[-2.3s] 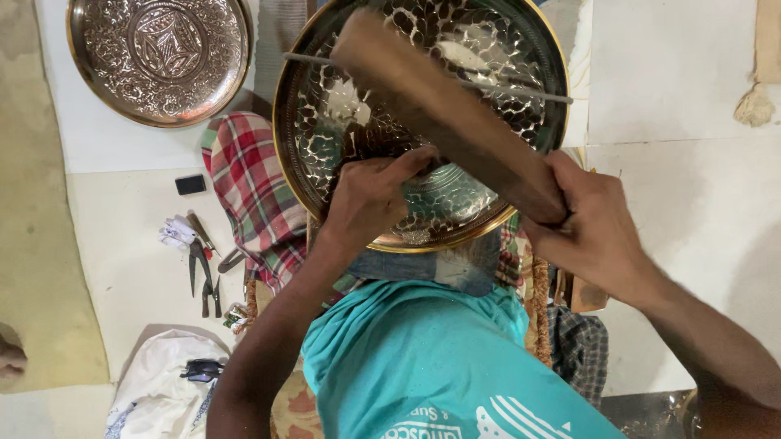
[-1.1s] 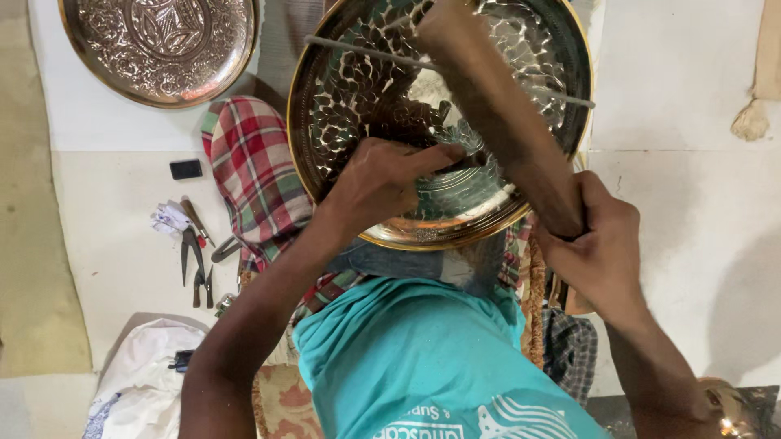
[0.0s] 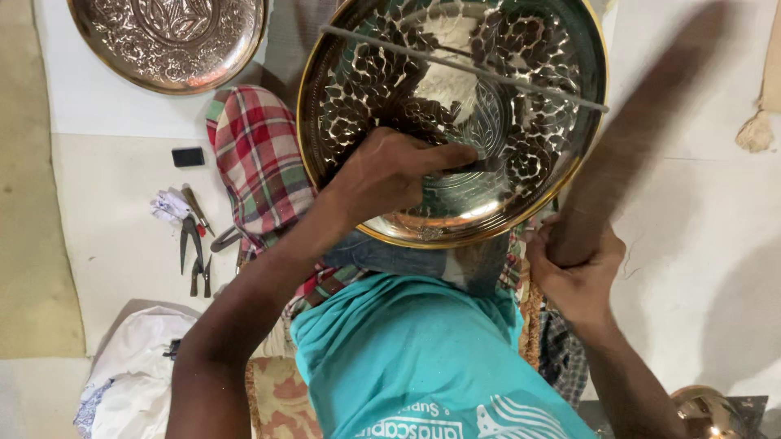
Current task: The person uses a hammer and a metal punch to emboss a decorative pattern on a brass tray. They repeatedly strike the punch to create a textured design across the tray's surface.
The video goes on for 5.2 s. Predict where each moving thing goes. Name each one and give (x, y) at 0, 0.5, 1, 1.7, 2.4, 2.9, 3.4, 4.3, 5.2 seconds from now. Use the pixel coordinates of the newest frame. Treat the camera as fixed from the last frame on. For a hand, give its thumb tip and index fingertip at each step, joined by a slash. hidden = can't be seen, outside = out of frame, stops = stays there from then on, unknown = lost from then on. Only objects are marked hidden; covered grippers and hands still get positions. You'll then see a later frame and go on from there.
wooden mallet stick: (635, 137) (515, 147) (508, 159) (615, 159) (519, 154) (512, 152) (537, 142) (513, 123) (531, 118)
dark metal punch: (469, 166) (468, 167) (469, 171) (484, 170) (475, 161) (428, 91) (418, 87) (416, 148) (416, 148)
left hand: (420, 169)/(477, 146) (417, 168)/(476, 151) (420, 170)/(481, 155) (424, 162)/(492, 151) (409, 152)/(478, 146) (378, 89)/(433, 66) (376, 102)/(419, 65) (382, 151)/(429, 133) (374, 146)/(431, 134)
right hand: (539, 230)/(557, 220) (526, 243)/(548, 227) (522, 251)/(538, 234) (526, 233)/(546, 221) (498, 238)/(518, 232) (456, 236)/(478, 218) (441, 227)/(459, 226) (470, 229)/(495, 215) (468, 229)/(491, 213)

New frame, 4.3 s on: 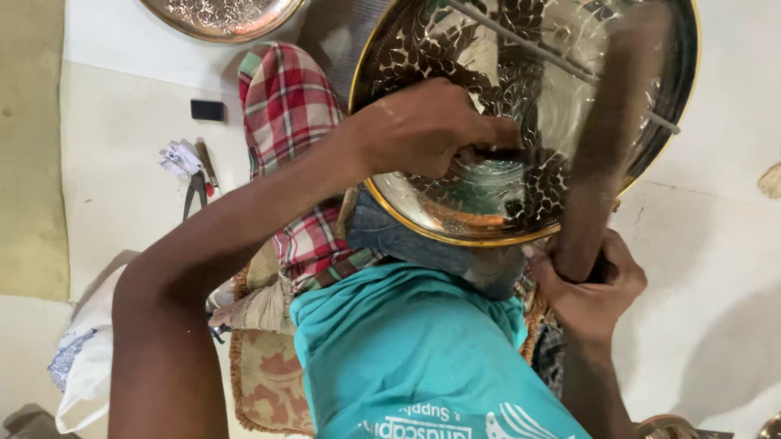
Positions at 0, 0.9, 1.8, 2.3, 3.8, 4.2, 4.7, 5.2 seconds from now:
wooden mallet stick: (607, 144) (636, 143) (579, 135) (662, 155) (662, 144) (567, 105) (619, 103) (665, 115)
dark metal punch: (503, 155) (505, 155) (497, 156) (497, 155) (502, 130) (494, 130) stops
left hand: (461, 152)/(523, 142) (455, 145)/(528, 142) (461, 144)/(511, 145) (465, 146)/(499, 143) (432, 121)/(510, 108) (438, 130)/(500, 114) (442, 122)/(503, 111) (440, 123)/(506, 110)
right hand: (535, 248)/(565, 237) (539, 248)/(565, 234) (514, 241)/(535, 226) (519, 232)/(547, 224) (529, 238)/(562, 220) (535, 220)/(558, 206) (541, 212)/(565, 194) (541, 223)/(572, 207)

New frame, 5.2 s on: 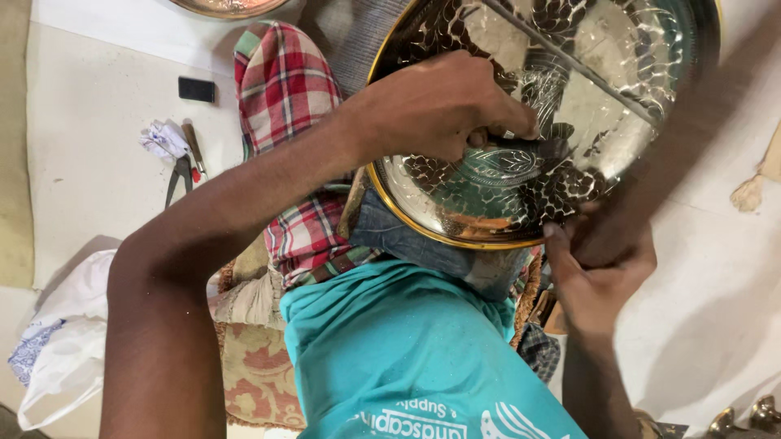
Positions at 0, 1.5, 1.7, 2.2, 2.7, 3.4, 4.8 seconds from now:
wooden mallet stick: (683, 140) (621, 123) (684, 203) (603, 104) (633, 113) (676, 210) (627, 120)
dark metal punch: (527, 144) (526, 128) (529, 127) (523, 122) (525, 125) (532, 116) (545, 111)
left hand: (474, 133)/(545, 127) (472, 120)/(524, 114) (474, 112)/(537, 104) (479, 116)/(532, 107) (476, 108)/(532, 108) (486, 99)/(535, 93) (488, 103)/(531, 94)
right hand: (556, 233)/(587, 219) (522, 241)/(550, 230) (553, 223)/(586, 215) (535, 222)/(563, 186) (529, 221)/(552, 205) (536, 228)/(573, 215) (520, 231)/(546, 221)

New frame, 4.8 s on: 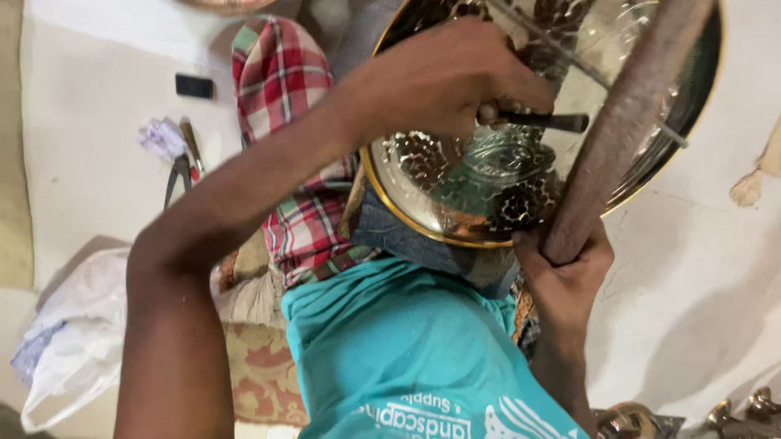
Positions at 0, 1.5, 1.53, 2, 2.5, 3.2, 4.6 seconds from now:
wooden mallet stick: (622, 128) (608, 120) (621, 123) (690, 148) (704, 207) (621, 119) (629, 104)
dark metal punch: (544, 121) (544, 132) (545, 132) (542, 130) (553, 126) (551, 123) (561, 111)
left hand: (489, 113)/(531, 105) (483, 132)/(545, 120) (480, 128)/(543, 119) (481, 123)/(545, 117) (491, 114)/(559, 111) (484, 115)/(550, 107) (501, 108)/(569, 97)
right hand: (519, 233)/(544, 223) (557, 220)/(587, 195) (563, 216)/(596, 194) (582, 217)/(614, 200) (585, 214)/(621, 205) (570, 230)/(592, 209) (573, 209)/(598, 187)

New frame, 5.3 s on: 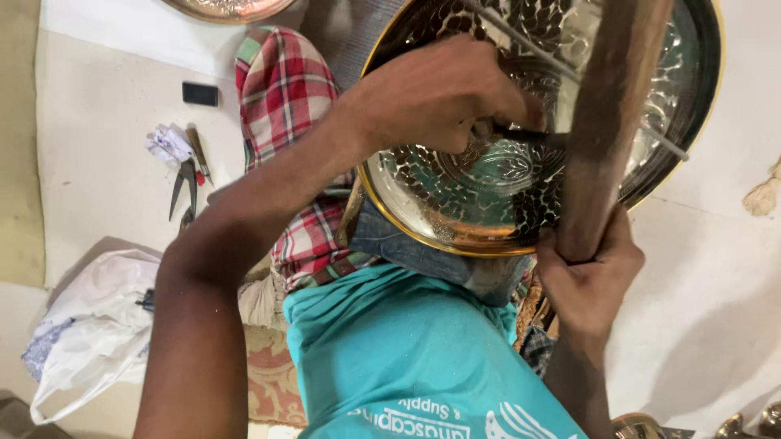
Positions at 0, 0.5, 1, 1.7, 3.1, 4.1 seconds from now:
wooden mallet stick: (608, 128) (677, 216) (613, 123) (692, 238) (701, 181) (644, 184)
dark metal punch: (532, 137) (525, 142) (530, 138) (540, 141) (545, 146) (553, 186)
left hand: (473, 126)/(550, 130) (469, 128)/(537, 130) (480, 128)/(538, 130) (477, 126)/(546, 128) (490, 131)/(550, 133) (494, 167)/(574, 177)
right hand: (551, 234)/(578, 211) (549, 225)/(585, 217) (535, 237)/(567, 212) (561, 235)/(605, 232) (547, 223)/(576, 215) (560, 293)/(604, 272)

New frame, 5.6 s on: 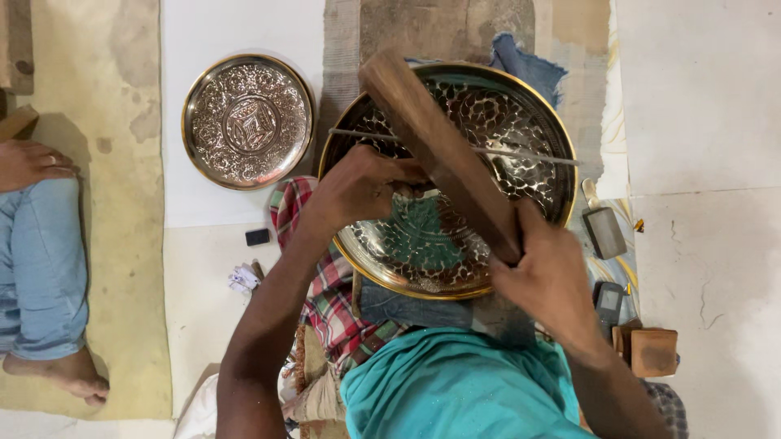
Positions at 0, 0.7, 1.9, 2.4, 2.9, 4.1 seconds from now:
wooden mallet stick: (442, 159) (466, 148) (502, 162) (550, 142) (513, 133) (487, 129)
dark metal punch: (419, 185) (423, 181) (421, 177) (425, 183) (425, 176) (428, 171)
left hand: (388, 191)/(432, 173) (390, 179)/(431, 175) (389, 179)/(427, 161) (393, 182)/(430, 168) (390, 173)/(432, 158) (395, 174)/(437, 155)
right hand: (484, 260)/(501, 233) (493, 253)/(510, 231) (494, 266)/(509, 245) (500, 255)/(524, 238) (499, 242)/(519, 205) (504, 244)/(523, 214)

